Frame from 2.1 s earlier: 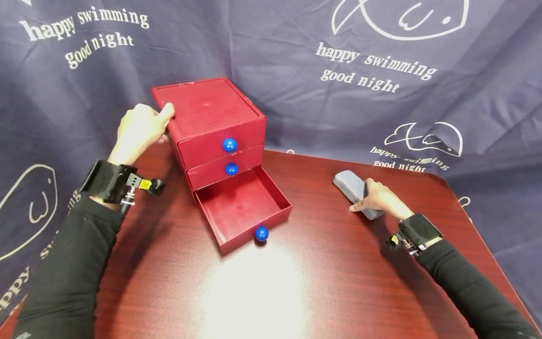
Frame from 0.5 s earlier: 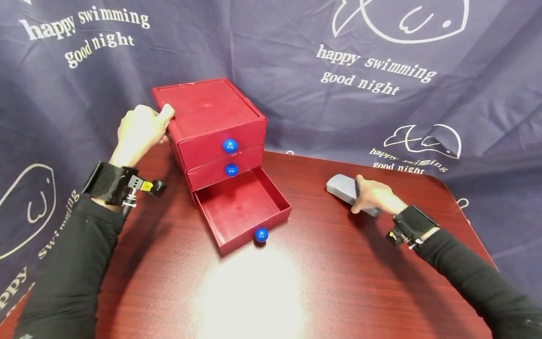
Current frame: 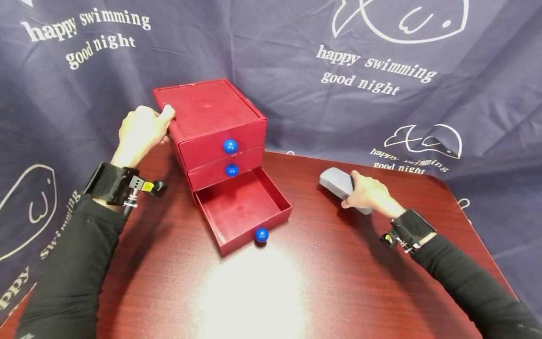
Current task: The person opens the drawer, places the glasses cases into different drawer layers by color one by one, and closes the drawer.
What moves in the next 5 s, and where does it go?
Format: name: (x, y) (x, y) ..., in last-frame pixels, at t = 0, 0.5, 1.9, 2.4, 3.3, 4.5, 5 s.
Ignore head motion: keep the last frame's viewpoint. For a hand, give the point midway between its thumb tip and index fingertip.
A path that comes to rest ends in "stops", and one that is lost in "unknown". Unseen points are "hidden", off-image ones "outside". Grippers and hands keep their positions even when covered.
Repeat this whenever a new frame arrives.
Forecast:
gray glasses case: (345, 189) (331, 175) (268, 190) (260, 197) (247, 200) (239, 202) (237, 202)
right hand: (347, 192) (330, 183) (267, 193) (260, 198) (244, 203) (237, 205) (235, 207)

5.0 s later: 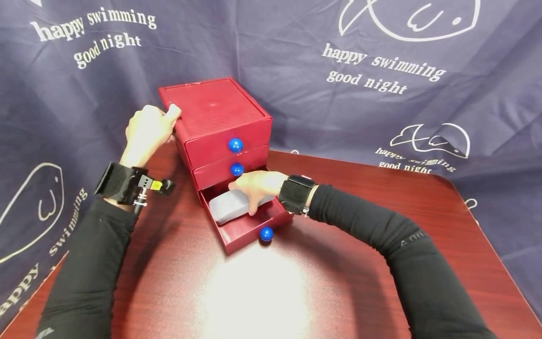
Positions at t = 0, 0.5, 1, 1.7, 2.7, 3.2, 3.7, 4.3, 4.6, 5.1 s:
right hand: (238, 207) (238, 207) (237, 207) (236, 209) (237, 208) (237, 207) (243, 220) (247, 243) (255, 245) (257, 248)

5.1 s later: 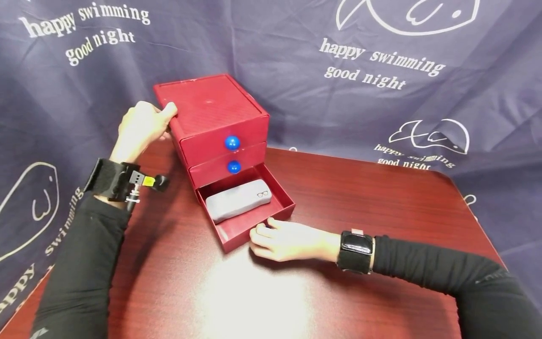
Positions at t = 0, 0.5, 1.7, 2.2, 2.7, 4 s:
red drawer with blue knob: (246, 209) (246, 209) (242, 204) (240, 201) (239, 198) (233, 187)
right hand: (254, 247) (252, 242) (245, 239) (236, 214) (235, 229) (217, 206)

